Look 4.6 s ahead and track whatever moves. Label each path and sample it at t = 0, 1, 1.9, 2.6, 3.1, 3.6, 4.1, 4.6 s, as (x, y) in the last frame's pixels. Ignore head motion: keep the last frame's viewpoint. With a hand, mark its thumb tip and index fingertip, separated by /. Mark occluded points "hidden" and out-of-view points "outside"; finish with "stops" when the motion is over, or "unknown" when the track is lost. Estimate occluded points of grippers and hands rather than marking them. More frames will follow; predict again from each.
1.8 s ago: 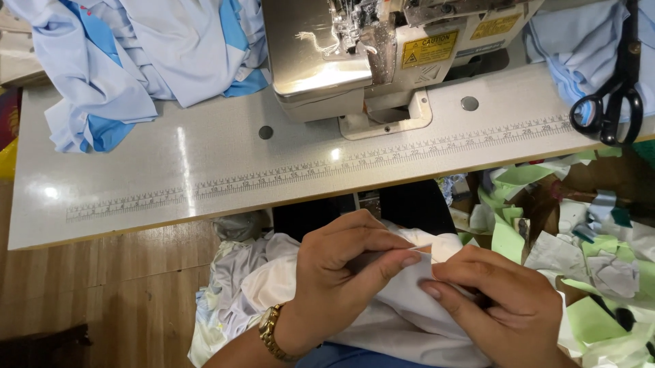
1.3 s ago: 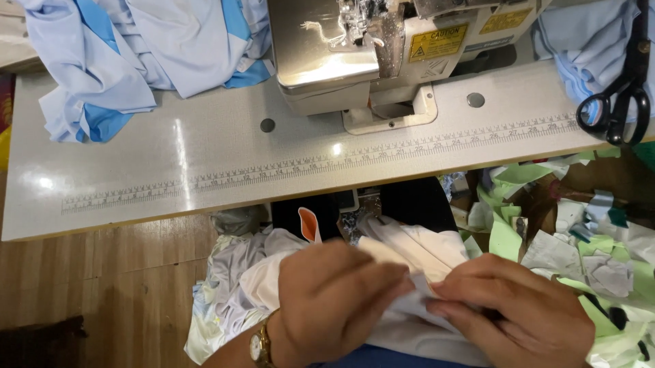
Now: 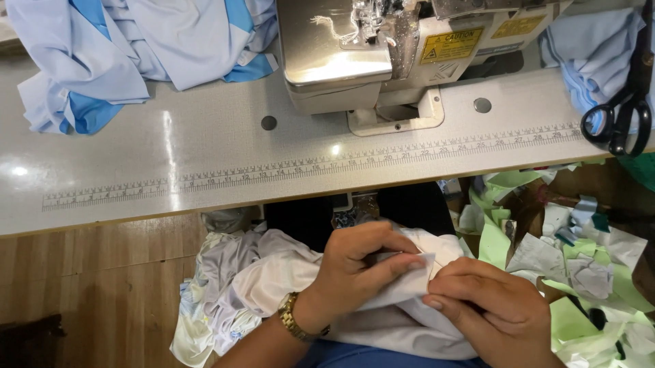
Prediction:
white garment with orange printed inner side: (384, 307) (380, 311) (377, 311) (382, 305) (394, 315) (395, 314) (396, 308) (378, 288)
left hand: (417, 258)/(417, 251) (397, 271)/(390, 275) (394, 275)/(391, 272) (393, 244)/(403, 230) (419, 288)/(421, 262) (415, 290)/(423, 268) (405, 278)/(412, 266) (387, 246)/(391, 244)
right hand: (425, 298)/(428, 294) (415, 304)/(416, 300) (407, 300)/(408, 290) (414, 292)/(417, 287) (424, 285)/(426, 284) (424, 293)/(427, 289) (426, 287)/(424, 263) (407, 250)/(408, 254)

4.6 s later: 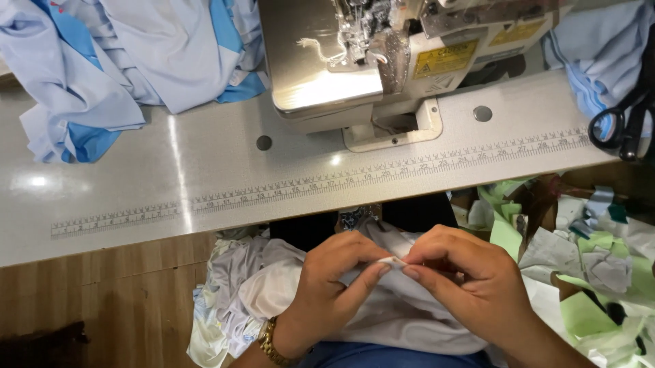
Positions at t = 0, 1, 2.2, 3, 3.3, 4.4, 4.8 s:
white garment with orange printed inner side: (379, 307) (330, 220) (326, 222) (321, 185) (336, 182) (295, 176) (305, 180)
left hand: (387, 264)/(392, 260) (320, 74)/(344, 68) (335, 107)/(329, 57) (320, 87)/(269, 30) (346, 238)/(333, 208) (279, 252)/(234, 233) (280, 251)/(256, 225)
right hand: (407, 267)/(408, 271) (378, 86)/(391, 87) (370, 168)/(375, 183) (364, 123)/(370, 144) (369, 216)/(353, 222) (367, 286)/(363, 230) (388, 279)/(377, 233)

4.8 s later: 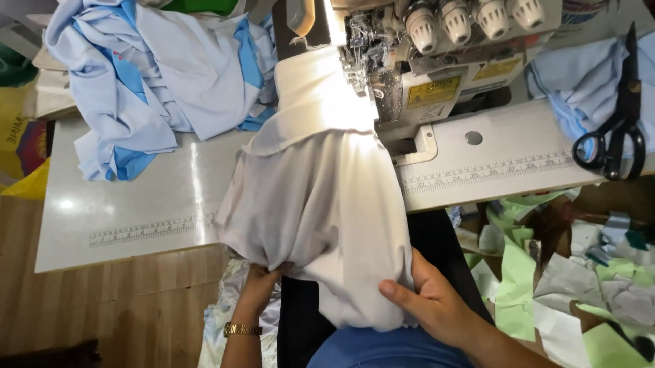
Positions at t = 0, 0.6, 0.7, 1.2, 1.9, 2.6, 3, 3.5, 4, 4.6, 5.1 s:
white garment with orange printed inner side: (312, 199) (254, 159) (263, 159) (238, 157) (241, 155) (247, 163) (243, 156) (242, 151) (252, 154) (252, 156) (246, 158)
left hand: (288, 268)/(267, 243) (110, 99)/(66, 55) (156, 97)/(105, 52) (375, 265)/(357, 250) (287, 253)/(297, 249) (373, 273)/(375, 259) (363, 279)/(366, 269) (323, 278)/(333, 274) (368, 287)/(372, 275) (377, 277)/(378, 266) (272, 193)/(248, 162)
right hand: (383, 287)/(375, 247) (363, 284)/(366, 254) (357, 289)/(364, 252) (338, 351)/(339, 273) (360, 249)/(358, 242) (361, 280)/(360, 273) (366, 283)/(365, 260) (364, 288)/(363, 266) (365, 289)/(369, 274) (380, 267)/(382, 267) (370, 268)/(374, 275)

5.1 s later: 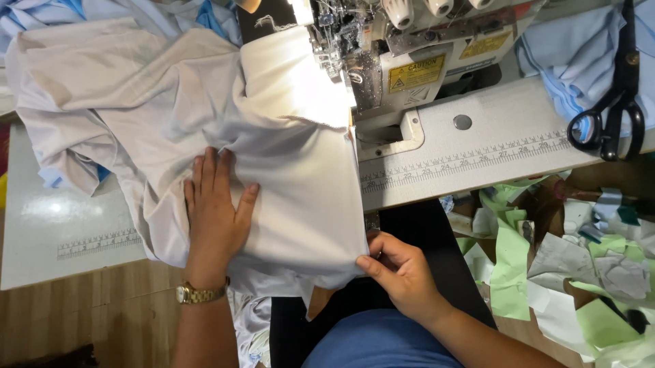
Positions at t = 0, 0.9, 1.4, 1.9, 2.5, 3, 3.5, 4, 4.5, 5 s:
white garment with orange printed inner side: (220, 148) (214, 159) (211, 157) (206, 138) (198, 121) (199, 137) (220, 156) (213, 148) (213, 152) (212, 160)
left hand: (252, 185)/(225, 153) (323, 159)/(328, 130) (299, 112)/(295, 71) (296, 83)/(289, 35) (288, 57)/(290, 14) (256, 125)/(236, 89) (194, 124)/(181, 118) (262, 220)/(250, 217) (349, 282)/(348, 283) (293, 306)/(305, 301)
right hand: (361, 259)/(367, 266) (388, 262)/(385, 266) (381, 236)/(383, 245) (373, 208)/(374, 218) (355, 193)/(364, 209) (351, 229)/(344, 219) (355, 275)/(350, 267) (365, 264)/(359, 262) (362, 272)/(357, 271) (358, 283)/(361, 272)

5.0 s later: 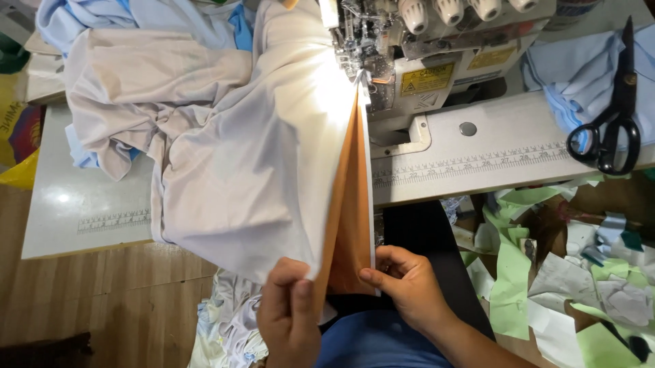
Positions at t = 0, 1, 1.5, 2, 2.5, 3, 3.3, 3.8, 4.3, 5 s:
white garment with orange printed inner side: (235, 143) (239, 140) (239, 138) (236, 137) (229, 127) (220, 120) (234, 123) (239, 132) (231, 128) (230, 141)
left hand: (303, 280)/(313, 278) (352, 285)/(356, 277) (368, 281)/(368, 267) (342, 143)/(330, 102) (317, 78)/(313, 39) (296, 59)/(268, 27) (265, 173)/(235, 157) (216, 118)/(192, 105) (330, 276)/(315, 268) (314, 299)/(313, 288)
right hand: (362, 273)/(365, 263) (363, 286)/(359, 267) (377, 277)/(369, 264) (376, 266)/(367, 254) (376, 226)/(365, 218) (364, 180)/(355, 168) (361, 231)/(354, 221) (350, 238)/(348, 234) (353, 272)/(348, 265) (361, 302)/(358, 296)

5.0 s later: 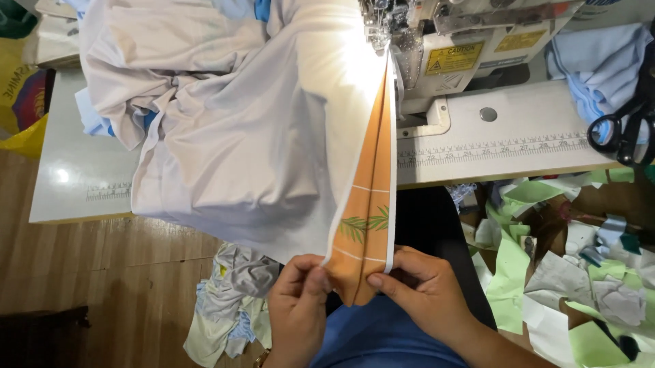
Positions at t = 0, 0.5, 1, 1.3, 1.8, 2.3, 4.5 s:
white garment with orange printed inner side: (251, 112) (253, 118) (259, 122) (251, 126) (217, 128) (215, 126) (226, 71)
left hand: (326, 274)/(325, 263) (354, 291)/(348, 284) (350, 297)/(364, 284) (341, 302)/(349, 291) (322, 310)/(303, 283) (274, 272)/(269, 272) (52, 49)/(65, 42)
right hand: (373, 278)/(369, 272) (368, 298)/(367, 279) (370, 296)/(367, 289) (358, 305)/(355, 294) (324, 305)/(313, 297) (301, 283)/(288, 248) (401, 105)/(415, 96)

